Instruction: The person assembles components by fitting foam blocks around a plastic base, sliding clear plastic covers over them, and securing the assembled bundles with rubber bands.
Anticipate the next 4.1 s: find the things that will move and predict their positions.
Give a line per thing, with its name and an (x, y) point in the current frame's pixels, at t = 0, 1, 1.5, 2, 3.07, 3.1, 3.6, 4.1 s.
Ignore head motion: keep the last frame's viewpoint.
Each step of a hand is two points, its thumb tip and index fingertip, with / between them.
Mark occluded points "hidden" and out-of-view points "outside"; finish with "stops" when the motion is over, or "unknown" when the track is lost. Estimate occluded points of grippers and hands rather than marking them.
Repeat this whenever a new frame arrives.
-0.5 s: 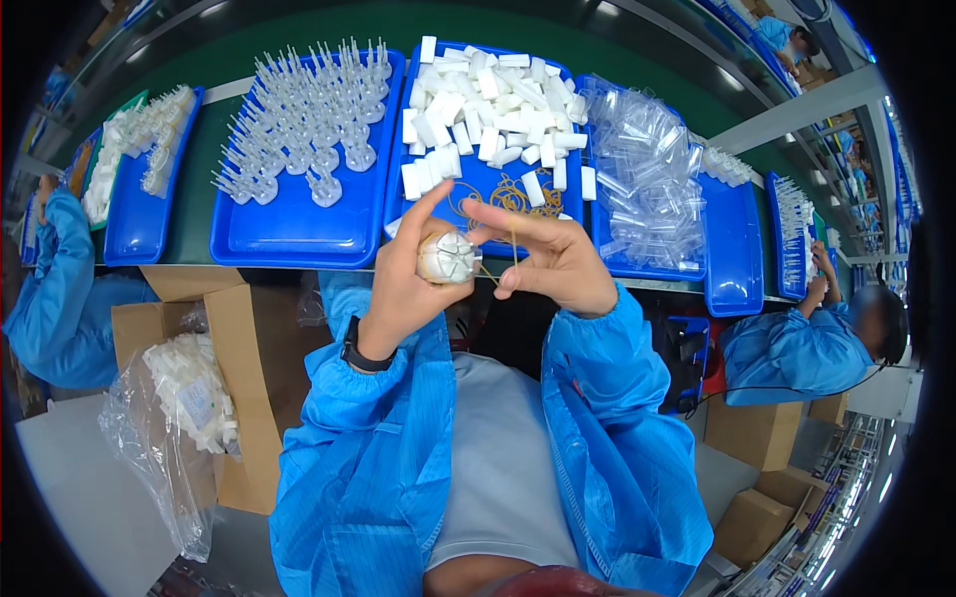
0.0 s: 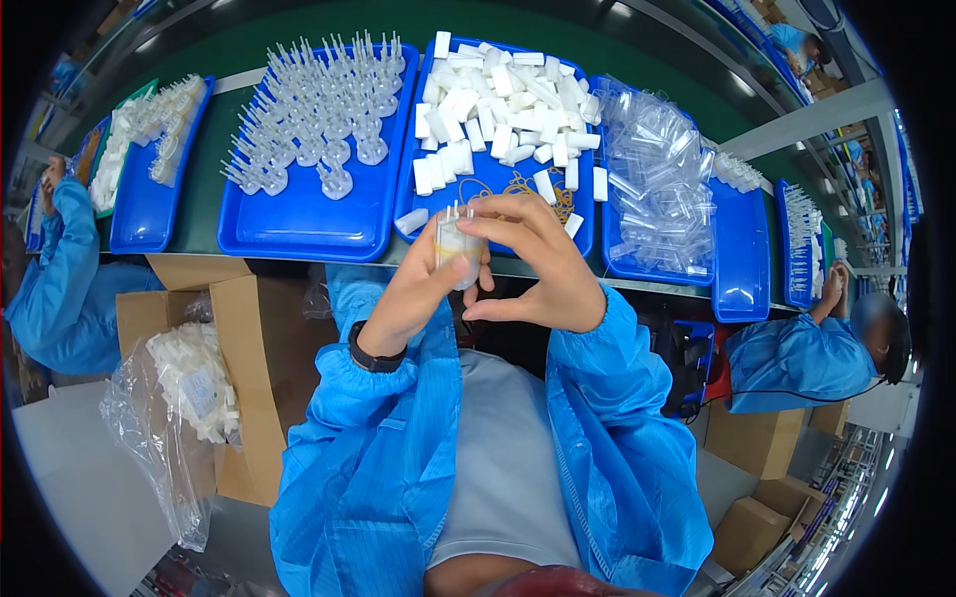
white foam bundle with clear plastic covers: (457, 249) (460, 253) (474, 240) (471, 237) (483, 237) (483, 237) (484, 240) (490, 259)
yellow rubber band: (454, 251) (461, 242) (474, 229) (471, 231) (485, 231) (485, 229) (486, 229) (488, 278)
left hand: (474, 261)/(478, 210) (423, 219)/(495, 227) (445, 228)/(482, 213) (464, 243)/(477, 214) (466, 235)/(492, 219) (464, 233)/(491, 218) (457, 227)/(495, 220) (483, 282)/(478, 197)
right hand: (475, 307)/(470, 225) (475, 289)/(484, 214) (485, 284)/(501, 198) (489, 286)/(496, 204) (496, 274)/(507, 206) (494, 275)/(506, 204) (497, 273)/(509, 206) (491, 312)/(510, 205)

